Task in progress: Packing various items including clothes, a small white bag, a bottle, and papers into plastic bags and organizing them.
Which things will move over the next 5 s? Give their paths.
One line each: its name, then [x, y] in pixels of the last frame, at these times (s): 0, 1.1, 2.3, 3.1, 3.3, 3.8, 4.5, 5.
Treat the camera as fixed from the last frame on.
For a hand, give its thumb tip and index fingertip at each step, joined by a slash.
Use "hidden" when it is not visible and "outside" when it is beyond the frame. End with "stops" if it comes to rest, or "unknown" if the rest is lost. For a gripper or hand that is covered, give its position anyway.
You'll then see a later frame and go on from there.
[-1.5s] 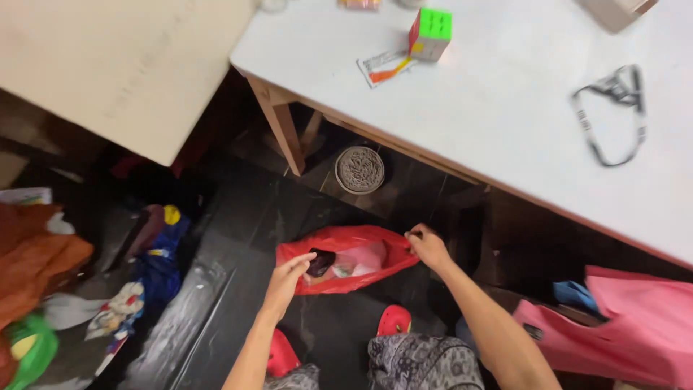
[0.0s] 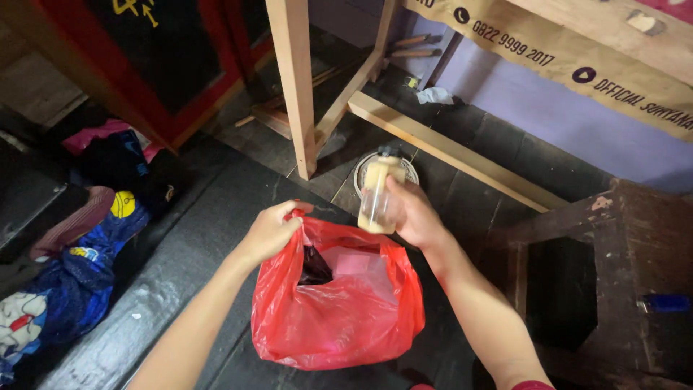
red plastic bag: [336, 298] [334, 304] [334, 299] [334, 300] [334, 298] [334, 298] [332, 298] [322, 293]
small clear bottle with cream contents and black cap: [380, 193] [371, 219] [372, 228] [365, 230] [359, 229] [351, 229] [336, 242] hidden
left hand: [297, 219]/[308, 206] [289, 219]/[302, 206] [280, 209]/[294, 195] [279, 210]/[293, 195] [281, 212]/[295, 195] [281, 214]/[296, 194] [283, 222]/[300, 198] [279, 233]/[301, 212]
right hand: [392, 180]/[376, 174] [379, 208]/[363, 193] [389, 215]/[352, 210] [372, 224]/[350, 213] [355, 228]/[346, 214] [340, 249]/[338, 216] [335, 264]/[329, 225] [352, 251]/[341, 236]

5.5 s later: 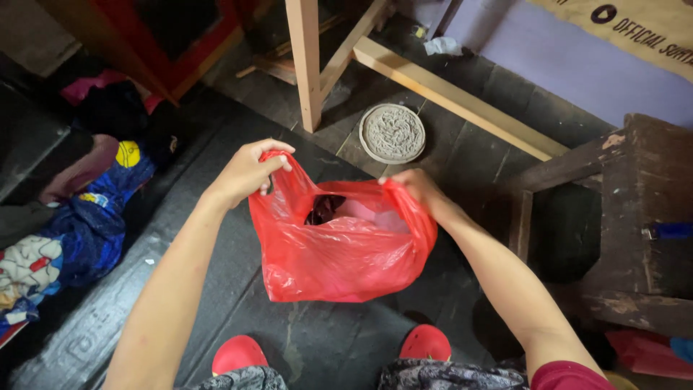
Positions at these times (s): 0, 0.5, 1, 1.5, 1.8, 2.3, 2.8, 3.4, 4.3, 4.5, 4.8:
red plastic bag: [341, 241] [338, 197] [355, 237] [422, 225] [413, 273] [351, 269] [298, 201] [270, 175] [235, 160] stops
left hand: [283, 159]/[292, 152] [221, 62]/[225, 41] [334, 156]/[332, 172] unknown
right hand: [383, 184]/[390, 197] [470, 62]/[461, 86] [528, 225]/[528, 214] outside unknown

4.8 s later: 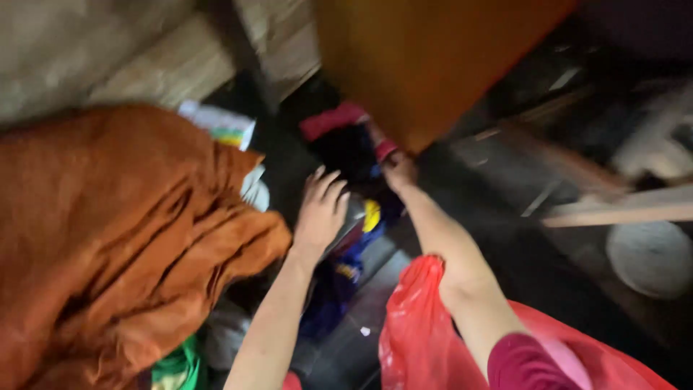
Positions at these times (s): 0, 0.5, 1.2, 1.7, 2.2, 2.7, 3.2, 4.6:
red plastic bag: [444, 336] [444, 336] [444, 336] [444, 336] [472, 342] [450, 346] [464, 342] [507, 378]
pink plastic mailer with white label: [346, 121] [344, 116] [420, 231] [586, 283] [603, 375] [488, 369] [443, 323] [497, 369]
dark blue Nike cloth: [346, 152] [357, 138] [391, 193] [297, 127] [255, 122] stops
flat red cardboard package: [209, 334] [209, 334] [209, 334] [209, 334] hidden hidden hidden [317, 321]
left hand: [346, 195]/[342, 182] [347, 197]/[346, 186] [377, 206]/[360, 171] [279, 140]/[281, 119] [479, 326]/[453, 289] [449, 297]/[453, 297] [428, 361]/[462, 361] [305, 333]/[298, 331]
right hand: [381, 164]/[390, 157] [383, 137]/[389, 140] [414, 213]/[421, 195] [569, 253]/[568, 236] [566, 298]/[573, 286] [482, 357]/[479, 318] [452, 319]/[452, 313] [512, 373]/[519, 366]

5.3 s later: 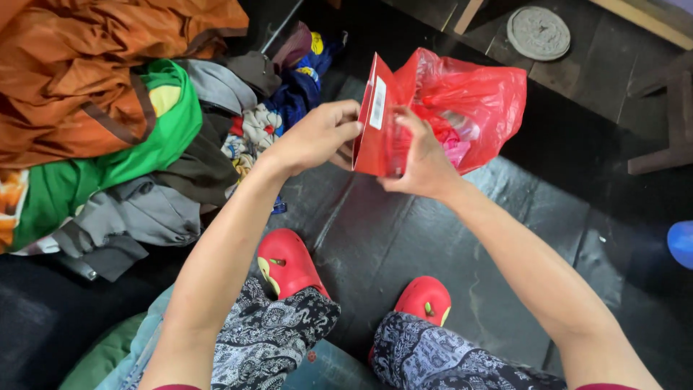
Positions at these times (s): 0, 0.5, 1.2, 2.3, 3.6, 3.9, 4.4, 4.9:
red plastic bag: [460, 108] [444, 106] [419, 103] outside hidden hidden hidden hidden
flat red cardboard package: [379, 119] [415, 84] outside outside hidden hidden hidden hidden
left hand: [360, 126]/[372, 127] [420, 98]/[404, 67] [349, 59]/[358, 47] outside unknown

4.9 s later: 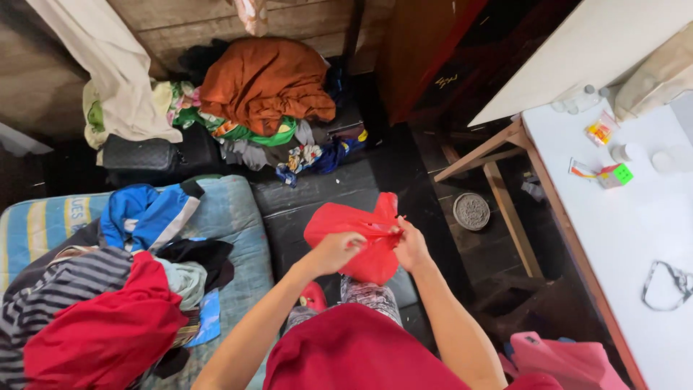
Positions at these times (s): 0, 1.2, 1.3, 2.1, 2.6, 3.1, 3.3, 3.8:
red plastic bag: [355, 238] outside outside outside outside outside outside outside
left hand: [356, 250]/[364, 245] [409, 352]/[416, 351] [416, 362]/[425, 364] outside outside outside outside outside
right hand: [400, 220]/[398, 225] outside outside outside outside outside outside outside

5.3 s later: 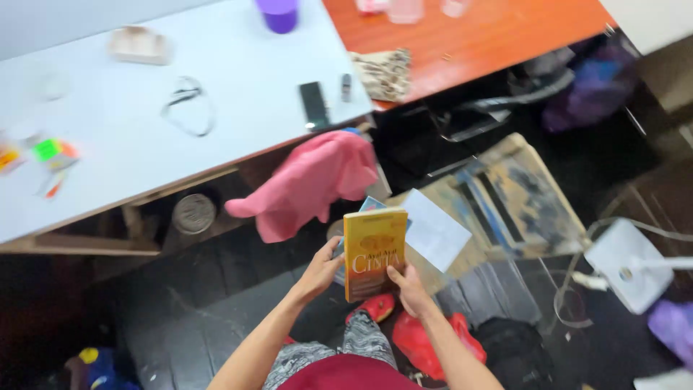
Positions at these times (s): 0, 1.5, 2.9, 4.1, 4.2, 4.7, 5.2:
yellow book and blue picture book: [375, 251] [126, 140] hidden hidden hidden hidden [154, 166]
white printed paper sheet: [435, 230] [435, 230] [435, 230] [428, 213] [428, 211] [435, 247] [431, 286]
left hand: [346, 256]/[352, 241] [109, 168]/[107, 165] [374, 253]/[376, 243] [408, 227]/[401, 219] [408, 229]/[401, 218] [399, 238]/[387, 231] [408, 311]/[423, 300]
right hand: [388, 268]/[388, 251] [160, 146]/[159, 134] [430, 305]/[440, 297] [439, 239]/[449, 243] [441, 237]/[446, 239] [464, 286]/[462, 267] [425, 306]/[422, 290]

